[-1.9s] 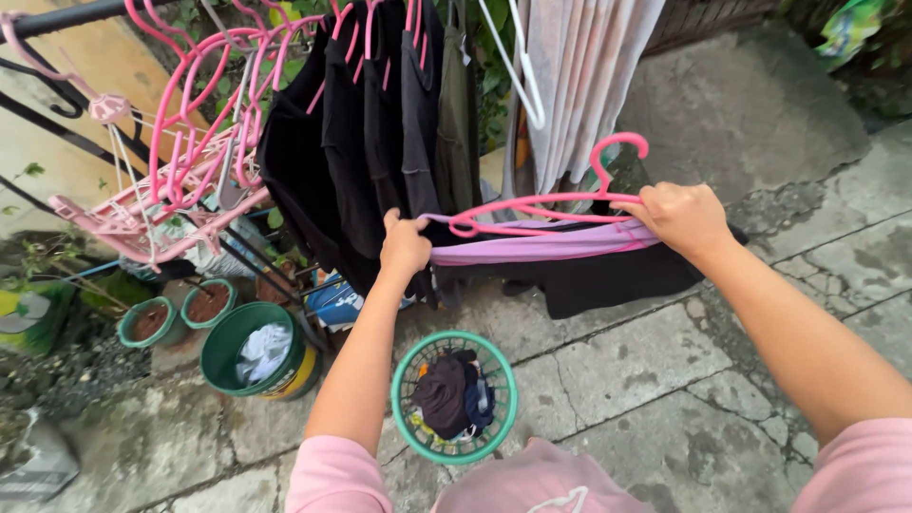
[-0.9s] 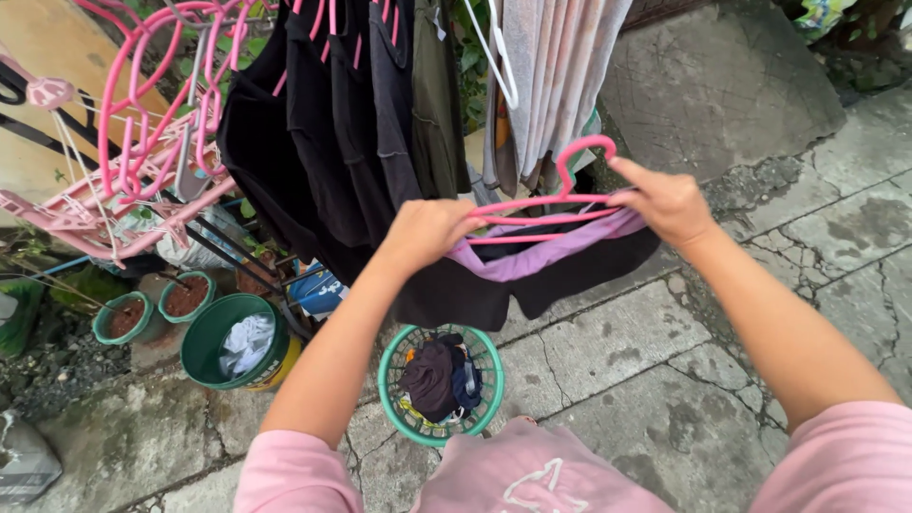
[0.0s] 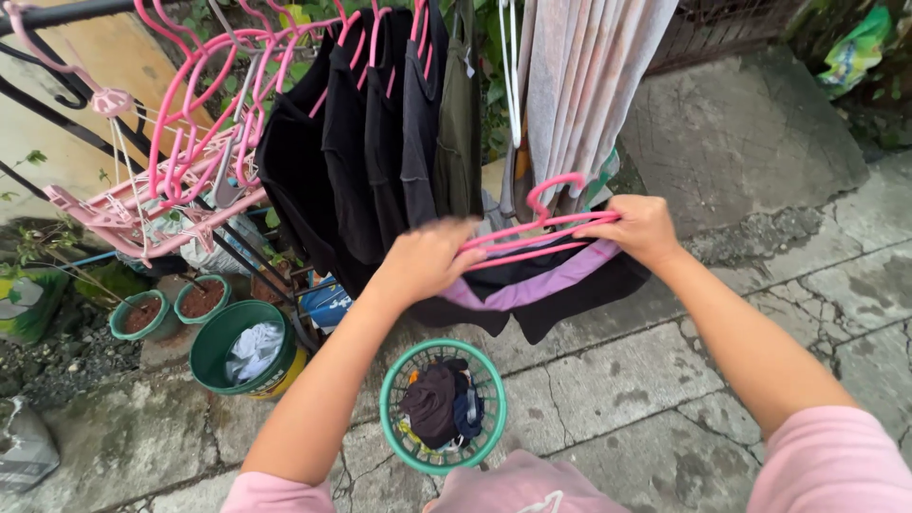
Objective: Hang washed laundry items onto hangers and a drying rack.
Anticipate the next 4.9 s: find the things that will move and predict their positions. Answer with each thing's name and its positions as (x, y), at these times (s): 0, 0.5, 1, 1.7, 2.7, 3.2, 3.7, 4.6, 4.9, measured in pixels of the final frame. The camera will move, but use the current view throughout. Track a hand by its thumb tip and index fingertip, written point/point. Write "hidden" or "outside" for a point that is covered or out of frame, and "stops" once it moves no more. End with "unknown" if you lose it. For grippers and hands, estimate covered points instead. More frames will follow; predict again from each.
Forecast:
pink plastic hanger: (539, 232) (482, 212) (486, 110) (498, 8) (468, 10) (468, 10) hidden hidden hidden
black shorts with purple waistband: (539, 289) (435, 350) (483, 250) (514, 111) (491, 129) (491, 129) (491, 129) hidden hidden
pink folding clip hanger: (157, 207) (157, 207) (157, 207) (157, 207) (157, 207) (134, 208) (155, 196) (204, 180) (216, 236)
white plastic hanger: (510, 71) (510, 71) (543, 46) (566, 21) (462, 91) (462, 91) (462, 91) hidden hidden
left hand: (483, 258)/(469, 231) (442, 246)/(427, 264) (460, 161)/(457, 165) (488, 48)/(485, 52) (258, 145)/(226, 123) (72, 171)/(68, 168) (136, 237)/(119, 231) (55, 234)/(95, 222) (85, 248)/(127, 256)
right hand: (579, 230)/(626, 225) (518, 145)/(517, 102) (536, 140)/(533, 133) (536, 143)/(532, 122) (326, 129)/(334, 72) (244, 187)/(263, 150) (241, 178)/(230, 160) (223, 206)/(227, 212) (223, 229)/(217, 244)

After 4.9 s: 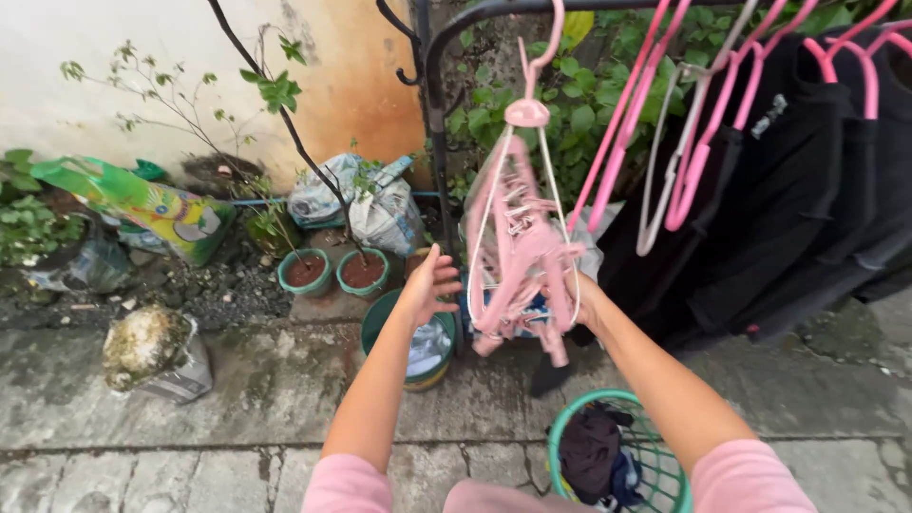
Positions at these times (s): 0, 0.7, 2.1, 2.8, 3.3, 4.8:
pink folding clip hanger: (519, 256) (506, 236) (513, 240) (529, 241) (539, 246) (560, 258)
left hand: (434, 247)/(451, 259) (461, 259)/(456, 264) (466, 251)/(454, 247) (487, 254)/(481, 250) (495, 254)/(499, 257) (539, 196)/(544, 206)
right hand: (546, 257)/(532, 268) (563, 248)/(553, 253) (564, 239)/(558, 246) (547, 230)/(543, 188) (560, 231)/(581, 152) (570, 235)/(562, 212)

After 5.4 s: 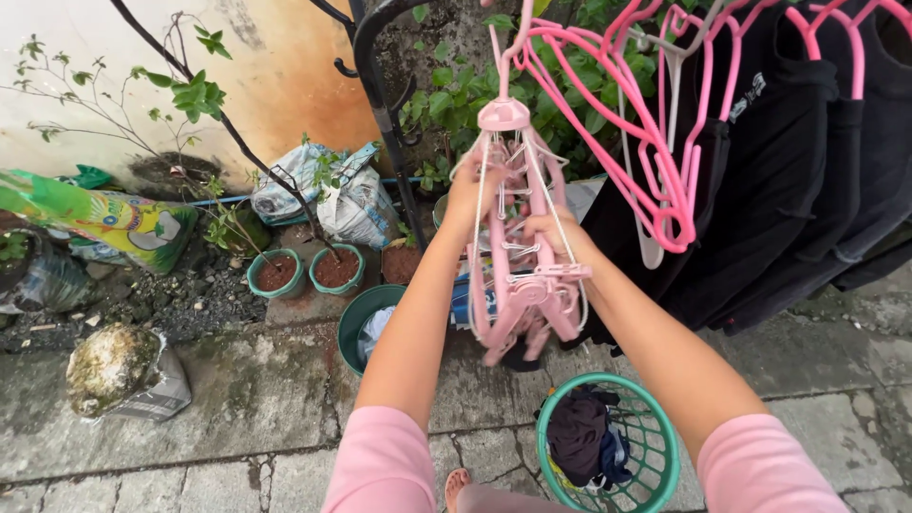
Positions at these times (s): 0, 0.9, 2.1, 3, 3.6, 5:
pink folding clip hanger: (520, 256) (524, 230) (507, 252) (496, 241) (480, 233) (507, 209)
left hand: (509, 177)/(505, 169) (521, 291)/(512, 260) (474, 268)/(464, 242) (456, 284)/(459, 247) (450, 295)/(458, 282) (483, 170)/(491, 159)
right hand: (525, 231)/(522, 212) (519, 209)/(524, 213) (509, 235)/(468, 200) (510, 240)/(514, 180) (522, 286)/(516, 264) (523, 300)/(541, 262)

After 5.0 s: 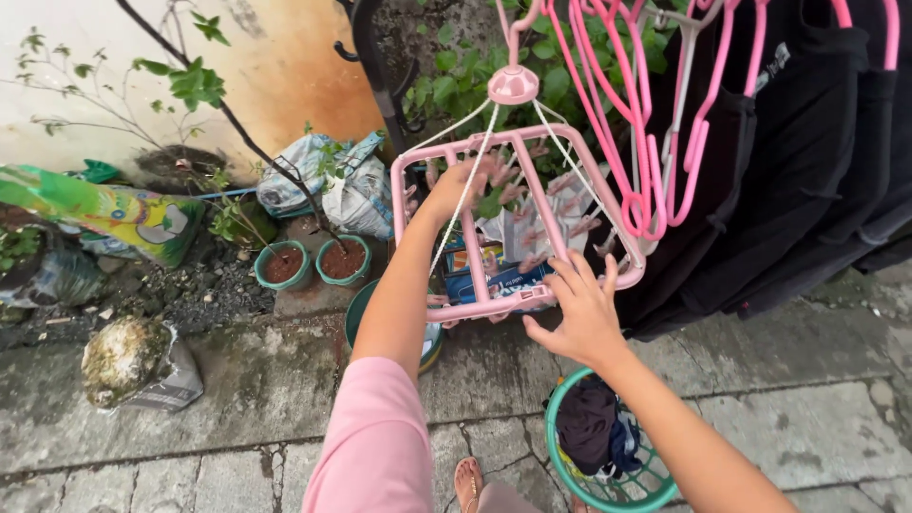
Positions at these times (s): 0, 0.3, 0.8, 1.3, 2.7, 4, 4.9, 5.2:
pink folding clip hanger: (510, 221) (514, 223) (515, 199) (527, 194) hidden (518, 165) stops
navy blue sock: hidden hidden hidden hidden (622, 445) (538, 344) (505, 320) (511, 325)
left hand: (484, 179)/(493, 167) (483, 172)/(492, 162) (476, 185)/(500, 194) (490, 218)/(483, 197) (620, 438)/(627, 435) (536, 305)/(534, 315) (475, 262)/(478, 255) (479, 262)/(482, 255)
right hand: (528, 322)/(546, 281) (514, 312)/(538, 257) (483, 244)/(513, 205) (556, 278)/(566, 255) (626, 451)/(624, 446) (557, 311)/(549, 320) (509, 293)/(505, 294) (503, 289)/(502, 286)

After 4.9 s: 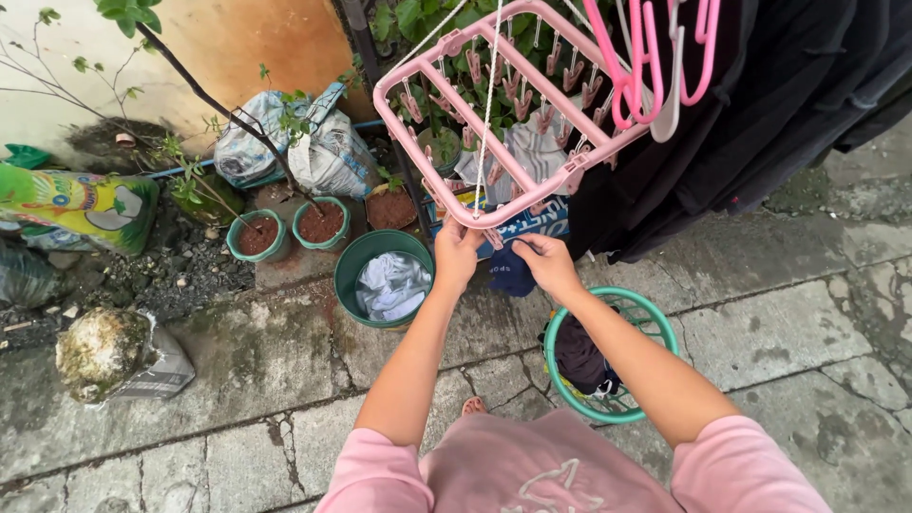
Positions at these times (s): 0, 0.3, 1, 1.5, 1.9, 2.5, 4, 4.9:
pink folding clip hanger: (510, 114) (511, 112) (489, 100) stops
navy blue sock: (509, 271) (515, 274) (502, 241) stops
navy blue sock: hidden hidden hidden hidden hidden (640, 356) (692, 318) (555, 308)
left hand: (480, 218)/(481, 211) (484, 217)/(485, 210) (563, 254)/(515, 224) (736, 330)/(738, 309) (725, 341)/(729, 332) (655, 352)/(659, 350) (744, 311)/(786, 261) (572, 281)/(567, 267)
right hand: (514, 244)/(509, 245) (509, 241)/(507, 238) (581, 240)/(579, 227) (783, 318)/(771, 310) (737, 368)/(736, 363) (628, 367)/(641, 360) (727, 315)/(717, 310) (583, 288)/(583, 272)

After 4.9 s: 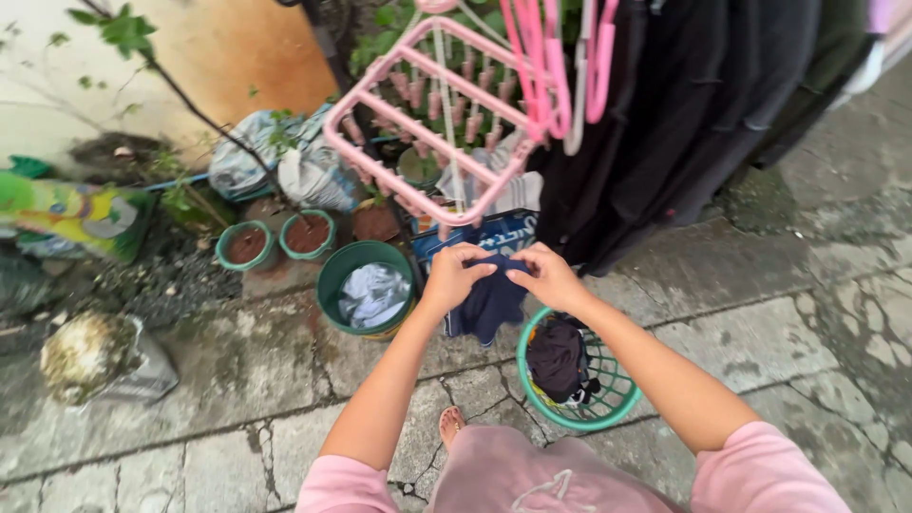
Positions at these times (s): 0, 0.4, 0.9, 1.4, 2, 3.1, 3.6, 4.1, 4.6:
pink folding clip hanger: (435, 121) (435, 121) (451, 120) (445, 131) (438, 134) (463, 180) hidden hidden hidden
navy blue sock: (493, 296) (455, 301) (472, 298) (476, 301) (455, 288) (478, 231) stops
black sock: hidden hidden hidden hidden hidden (650, 354) (603, 378) (597, 382) (640, 354)
left hand: (493, 268)/(490, 257) (434, 244)/(422, 224) (459, 236)/(459, 216) (442, 245)/(437, 238) (450, 250)/(446, 231) (630, 331)/(633, 324) (610, 360)/(614, 354) (594, 368)/(599, 365) (640, 368)/(652, 337)
right hand: (509, 276)/(510, 264) (447, 264)/(446, 262) (454, 264)/(454, 256) (455, 262)/(454, 257) (458, 255)/(458, 246) (685, 345)/(673, 339) (596, 388)/(594, 389) (589, 393)/(589, 391) (641, 364)/(644, 357)

